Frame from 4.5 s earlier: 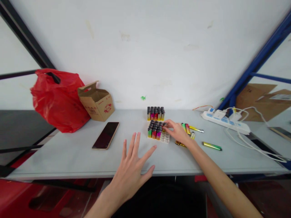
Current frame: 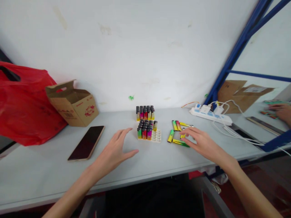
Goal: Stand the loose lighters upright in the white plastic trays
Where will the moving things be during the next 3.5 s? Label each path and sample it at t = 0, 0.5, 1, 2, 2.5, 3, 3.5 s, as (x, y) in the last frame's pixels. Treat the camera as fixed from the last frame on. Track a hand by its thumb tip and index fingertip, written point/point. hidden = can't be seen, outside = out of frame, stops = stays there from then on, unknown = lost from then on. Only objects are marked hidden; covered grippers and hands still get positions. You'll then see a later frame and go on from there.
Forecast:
green and gold lighter: (181, 143) (181, 143) (181, 124) (162, 125) (155, 125) (153, 125) (152, 126)
left hand: (136, 149)/(133, 130) (144, 141)/(141, 128) (145, 139)/(139, 130) stops
right hand: (182, 137)/(179, 135) (185, 145)/(183, 142) (180, 116)/(177, 118) unknown

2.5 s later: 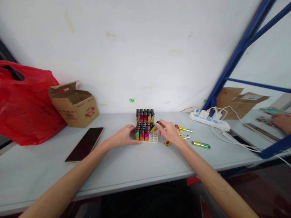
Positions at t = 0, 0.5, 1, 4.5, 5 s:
yellow-gold lighter: (182, 138) (182, 138) (182, 138) (151, 131) (151, 133)
right hand: (154, 124)/(158, 130) (151, 129)/(156, 130) (185, 122)/(183, 123) (153, 129)/(157, 134) (155, 130)/(158, 133)

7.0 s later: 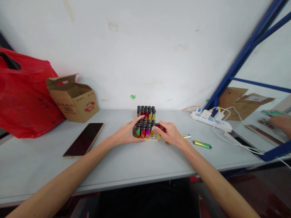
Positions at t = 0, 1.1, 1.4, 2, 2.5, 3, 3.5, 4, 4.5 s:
red and gold lighter: (160, 129) (153, 130) (153, 130) (153, 130) (153, 130) (153, 130) (153, 130) hidden hidden
green and yellow lighter: hidden (174, 128) (174, 128) (172, 123) (170, 121) (166, 123) (159, 128) (154, 131) (153, 132)
right hand: (154, 127)/(160, 133) (173, 123)/(174, 122) (171, 124)/(171, 124) (169, 123)/(169, 122) (164, 117)/(166, 125) (160, 120)/(165, 128) (156, 124)/(157, 127) (151, 133)/(155, 134) (175, 121)/(175, 124)

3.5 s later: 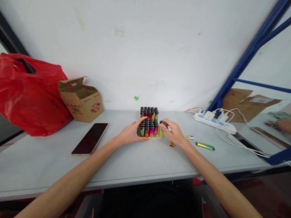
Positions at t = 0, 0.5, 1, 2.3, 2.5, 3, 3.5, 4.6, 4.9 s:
green and yellow lighter: (162, 128) (157, 132) stops
green and gold lighter: (206, 146) (206, 146) (206, 146) (166, 120) (167, 123) (167, 121) (162, 124) (159, 126) (159, 126)
silver and gold lighter: (189, 137) (189, 137) (189, 137) (189, 137) (189, 137) (189, 137) (189, 137) (185, 126) (178, 116)
right hand: (159, 125)/(160, 128) (155, 133)/(158, 135) (178, 122)/(177, 125) (164, 114)/(163, 120) (165, 115)/(167, 127) (166, 114)/(161, 122) (159, 122)/(161, 122) (184, 124)/(183, 125) (174, 110)/(173, 116)

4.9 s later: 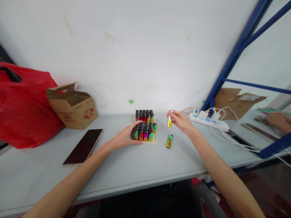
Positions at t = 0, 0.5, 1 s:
silver and gold lighter: (170, 119) (162, 122) (161, 120)
right hand: (168, 112)/(168, 117) (156, 120)/(164, 129) (159, 119)/(159, 124)

